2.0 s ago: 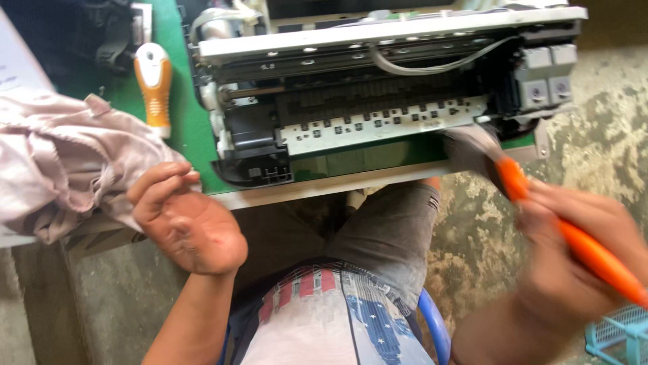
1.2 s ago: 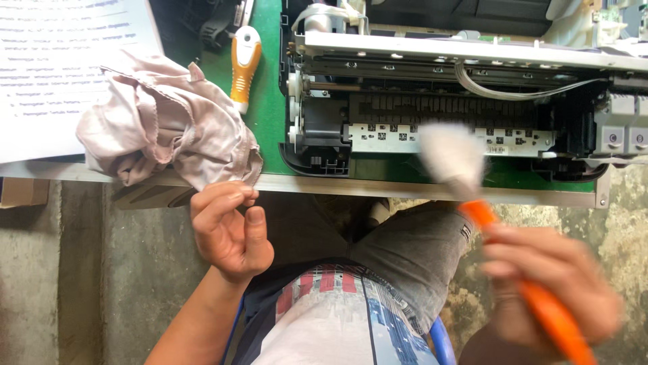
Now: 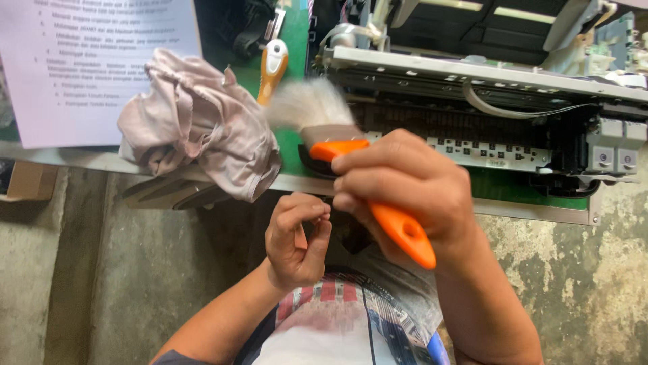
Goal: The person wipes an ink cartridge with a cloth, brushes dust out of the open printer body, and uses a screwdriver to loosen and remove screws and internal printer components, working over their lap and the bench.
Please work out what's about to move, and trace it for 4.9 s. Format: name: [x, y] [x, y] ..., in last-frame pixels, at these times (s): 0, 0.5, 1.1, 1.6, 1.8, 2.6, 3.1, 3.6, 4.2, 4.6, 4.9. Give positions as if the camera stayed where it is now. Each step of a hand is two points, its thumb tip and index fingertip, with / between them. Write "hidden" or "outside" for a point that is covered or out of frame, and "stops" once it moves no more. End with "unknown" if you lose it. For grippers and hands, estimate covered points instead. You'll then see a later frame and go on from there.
orange-handled paintbrush: [342, 152] [433, 179] [511, 302] outside [589, 325] [509, 259] [617, 255] [592, 234] [609, 253] [525, 298] [423, 241]
open printer body: [481, 96] [481, 96] [481, 96] [481, 96] [481, 96] [481, 96] [481, 96] [485, 99] [475, 110] [478, 105] [478, 105]
left hand: [324, 221]/[317, 209] [329, 217]/[323, 210] [390, 241]/[389, 234] [350, 216]/[336, 204] [394, 251]/[385, 246] [405, 267]/[401, 229] [323, 172]/[298, 121] [298, 169]/[267, 107] [320, 182]/[287, 124] [442, 295]/[455, 245] [403, 269]/[412, 244]
right hand: [343, 193]/[355, 181] [466, 230]/[480, 221] [545, 348]/[559, 340] outside outside [562, 256]/[533, 257] outside/[636, 235] outside/[619, 225] outside/[626, 255] [595, 293]/[545, 288] [521, 267]/[477, 232]

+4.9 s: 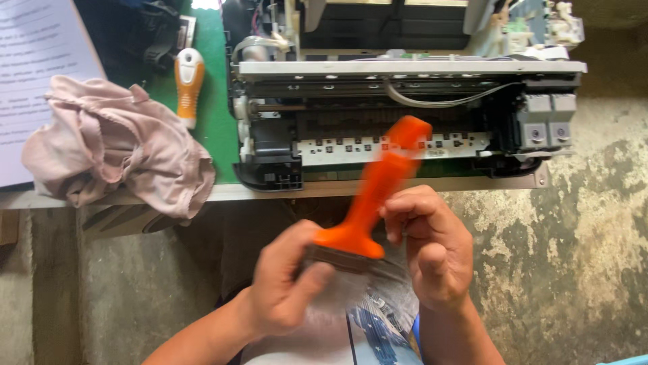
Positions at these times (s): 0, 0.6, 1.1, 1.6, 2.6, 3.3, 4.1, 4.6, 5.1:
orange-handled paintbrush: [354, 233] [200, 139] [208, 117] stops
pale pink cloth: [119, 147] [119, 147] [119, 147] [117, 147] [39, 169] [74, 158] stops
yellow and white screwdriver: [187, 105] [187, 105] [187, 105] [187, 105] [187, 105] [155, 76] [441, 223] [438, 215] [492, 214]
left hand: [328, 265]/[336, 239] [203, 174]/[180, 161] [212, 180]/[172, 152] [122, 162]/[127, 136] [129, 148]/[64, 91] [165, 99]/[145, 80] [280, 208]/[223, 154] [287, 194]/[232, 138] [319, 199]/[264, 140]
right hand: [427, 243]/[395, 216] [386, 217]/[381, 214] [386, 217]/[383, 212] [383, 213]/[380, 207] [393, 218]/[390, 212] [382, 221]/[378, 220] [486, 207]/[447, 204] [475, 204]/[454, 196] [538, 212]/[526, 192]

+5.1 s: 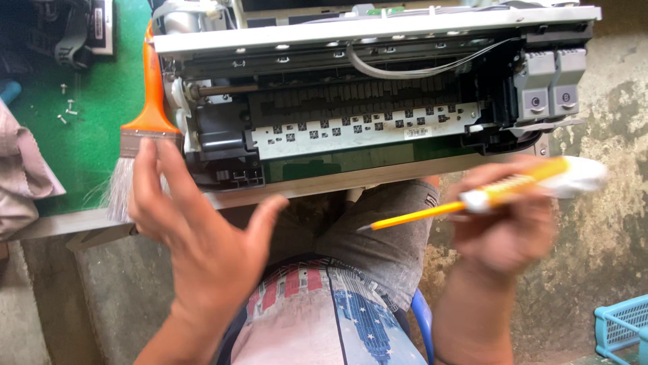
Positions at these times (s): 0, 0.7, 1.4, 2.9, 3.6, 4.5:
yellow and white screwdriver: [486, 198] [621, 81] [606, 68] [582, 52] [588, 58] [595, 62]
left hand: [281, 203]/[180, 157] [422, 149]/[431, 121] [416, 153]/[425, 122] [414, 153]/[423, 118] stops
right hand: [539, 194]/[525, 170] [638, 101]/outside [633, 82]/[636, 51] [616, 77]/[601, 66] outside/[635, 32] outside

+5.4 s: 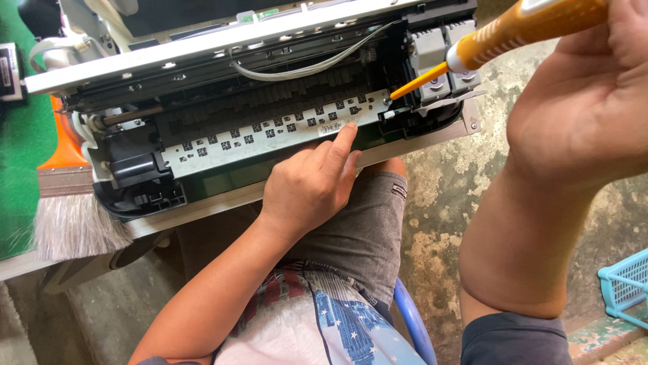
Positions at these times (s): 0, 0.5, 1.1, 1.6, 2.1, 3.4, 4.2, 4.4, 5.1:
yellow and white screwdriver: [474, 51] [469, 52] [462, 56] [441, 56] [456, 51] hidden hidden [473, 188] [319, 202]
small silver screw: [387, 100] [387, 101] [385, 104] [378, 102] [380, 105] hidden outside [8, 167] [8, 167]
left hand: [355, 158]/[351, 122] [354, 157]/[350, 124] [377, 122]/[378, 98] [369, 107]/[378, 86] [374, 107]/[380, 88] [282, 247]/[273, 233] outside [7, 248]/outside [203, 232]/[154, 212]
right hand: outside/[531, 12] outside/[529, 18] outside/[532, 18] outside/[523, 28] outside/[528, 30] unknown

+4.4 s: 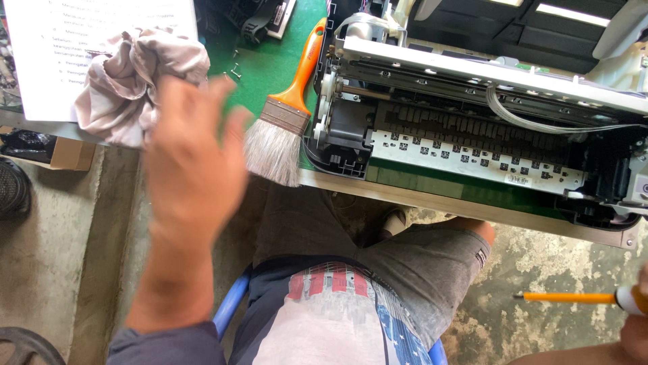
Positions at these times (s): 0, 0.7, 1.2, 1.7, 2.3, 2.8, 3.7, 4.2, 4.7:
yellow and white screwdriver: [623, 298] [556, 235] [486, 257] [495, 264] [493, 267] [469, 257] [461, 258] [453, 260] [525, 236]
perforated metal strip: [476, 162] [476, 162] [486, 168] [482, 166] [544, 183] [213, 75] [254, 97] [245, 112] [245, 112]
left hand: [244, 119]/[227, 91] [383, 196]/[377, 160] [472, 192]/[493, 144] [477, 188]/[501, 153] [455, 204]/[473, 153] [225, 119]/[190, 96] [254, 121]/[230, 85] [341, 191]/[334, 162] [342, 200]/[338, 185]
right hand: outside [523, 233]/[544, 194] [462, 259]/[469, 238] [474, 260]/[480, 240] [474, 264]/[476, 239] [455, 253]/[454, 228] [446, 257]/[446, 232] [436, 258]/[437, 235] [588, 236]/[553, 205]

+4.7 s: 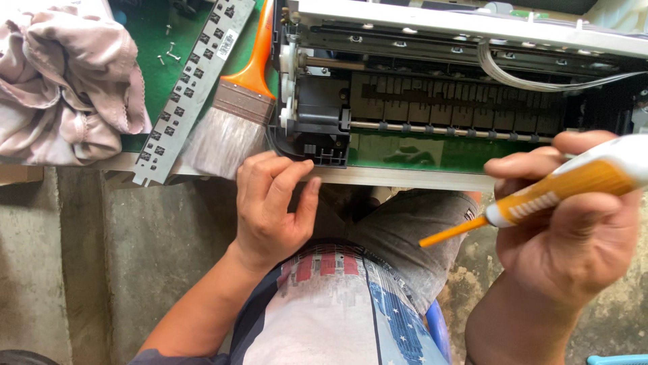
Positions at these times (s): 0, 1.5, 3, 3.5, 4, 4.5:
yellow and white screwdriver: [526, 204] [331, 72] [355, 125] [344, 118] [346, 137] [357, 139]
left hand: [315, 180]/[308, 164] [330, 165]/[292, 149] [371, 153]/[360, 109] [377, 147]/[355, 106] [379, 164]/[367, 111] [361, 165]/[356, 103]
right hand: [602, 202]/[557, 164] [329, 114]/outside [358, 124]/[408, 12] [388, 131]/[441, 27] [368, 169]/[405, 75] [363, 178]/[393, 86]

